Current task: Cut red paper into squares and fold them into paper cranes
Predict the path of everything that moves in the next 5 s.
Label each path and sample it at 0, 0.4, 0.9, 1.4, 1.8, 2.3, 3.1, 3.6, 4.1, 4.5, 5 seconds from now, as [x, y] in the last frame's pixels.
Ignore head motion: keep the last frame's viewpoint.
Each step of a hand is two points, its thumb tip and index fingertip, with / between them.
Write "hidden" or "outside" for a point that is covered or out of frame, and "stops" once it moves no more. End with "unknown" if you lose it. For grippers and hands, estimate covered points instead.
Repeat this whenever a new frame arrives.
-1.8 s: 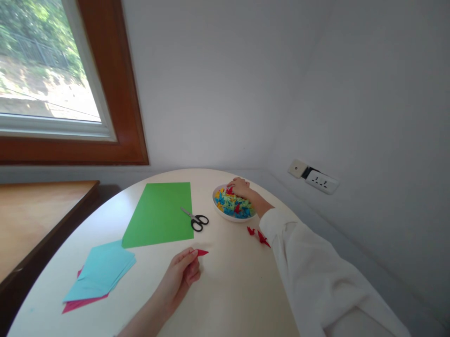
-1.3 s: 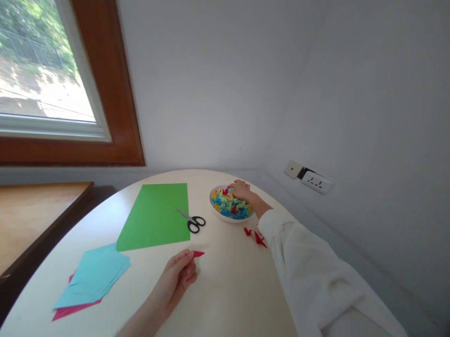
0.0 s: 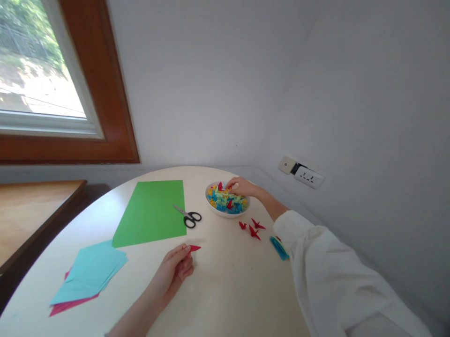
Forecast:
small red paper crane: [230, 204] [229, 203] [230, 191] stops
left hand: [193, 245]/[188, 256] [193, 245]/[188, 255] [193, 245]/[189, 255] [193, 246]/[190, 256] [192, 246]/[185, 258] [191, 246]/[181, 256] [188, 244]/[179, 255] [187, 245]/[178, 253] [188, 244]/[179, 254] [193, 247]/[189, 254] [201, 255]/[197, 262]
right hand: [231, 191]/[226, 188] [230, 207]/[227, 206] [230, 188]/[228, 190] [244, 162]/[240, 158] [247, 220]/[239, 214] [235, 266]/[226, 259] [236, 264]/[227, 254] [248, 247]/[245, 231] [266, 230]/[260, 223] [253, 224]/[243, 213] [201, 252]/[194, 246]

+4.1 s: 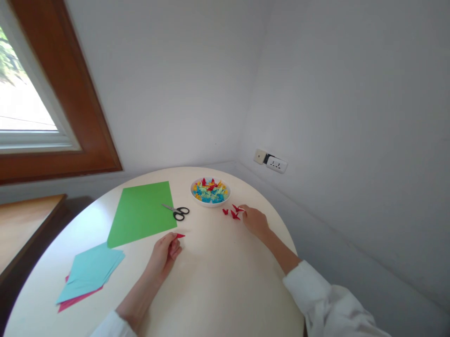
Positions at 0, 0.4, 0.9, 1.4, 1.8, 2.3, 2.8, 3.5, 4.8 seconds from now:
partly folded red paper: [179, 236] [183, 235] [183, 239] [183, 233] [185, 234] [188, 237] stops
left hand: [179, 232]/[173, 242] [184, 233]/[181, 240] [191, 239]/[189, 245] [189, 235]/[188, 238] [188, 235]/[186, 236] [189, 239]/[184, 238] [187, 238]/[184, 237] [192, 242]/[191, 237] [191, 239]/[191, 238]
right hand: [246, 212]/[241, 208] [233, 208]/[225, 201] [191, 236]/[185, 233] [188, 235]/[188, 233] [187, 241]/[188, 240] [190, 242]/[186, 232] [190, 243]/[186, 240] [191, 239]/[190, 239] [191, 239]/[191, 240]

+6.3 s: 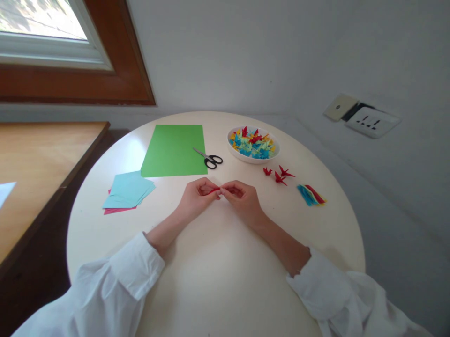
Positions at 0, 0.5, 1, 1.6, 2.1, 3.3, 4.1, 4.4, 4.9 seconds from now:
left hand: [225, 192]/[218, 192] [224, 190]/[216, 191] [225, 190]/[219, 188] [224, 188]/[218, 189] [226, 190]/[219, 192] [230, 194]/[222, 204] [229, 193]/[219, 203] [230, 193]/[220, 204] [225, 198]/[225, 195]
right hand: [221, 191]/[220, 190] [220, 191]/[223, 183] [222, 190]/[224, 180] [220, 191]/[223, 179] [220, 191]/[224, 180] [222, 189]/[229, 200] [225, 186]/[230, 199] stops

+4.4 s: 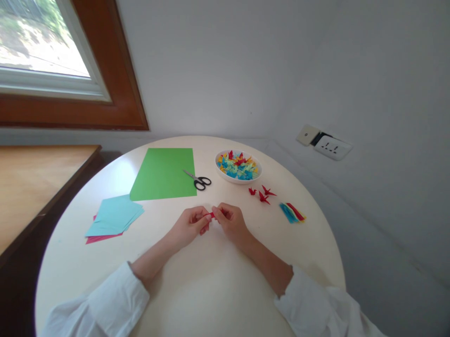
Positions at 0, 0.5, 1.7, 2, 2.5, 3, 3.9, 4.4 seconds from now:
partly folded red paper: [212, 214] [210, 216] [209, 207] stops
left hand: [216, 214]/[208, 226] [213, 219]/[213, 216] [209, 211]/[209, 212] [212, 211]/[208, 213] [209, 209]/[206, 213] stops
right hand: [212, 208]/[219, 220] [211, 207]/[220, 220] [208, 213]/[210, 211] [208, 213]/[208, 212] [209, 213]/[206, 211] [209, 213]/[208, 212] [211, 211]/[206, 206] [212, 211]/[205, 210]

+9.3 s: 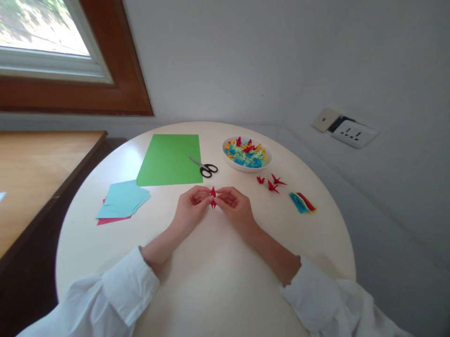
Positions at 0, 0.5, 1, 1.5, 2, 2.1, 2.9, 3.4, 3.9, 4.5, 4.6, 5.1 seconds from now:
right hand: [214, 199]/[217, 194] [214, 199]/[215, 195] [217, 200]/[217, 198] [216, 200]/[216, 197] [214, 200]/[217, 196] [213, 201]/[218, 196] [211, 201]/[213, 203] [210, 203]/[211, 203] [213, 202]/[211, 196] [213, 201]/[211, 198] [213, 201]/[212, 199] [213, 201]/[216, 199]

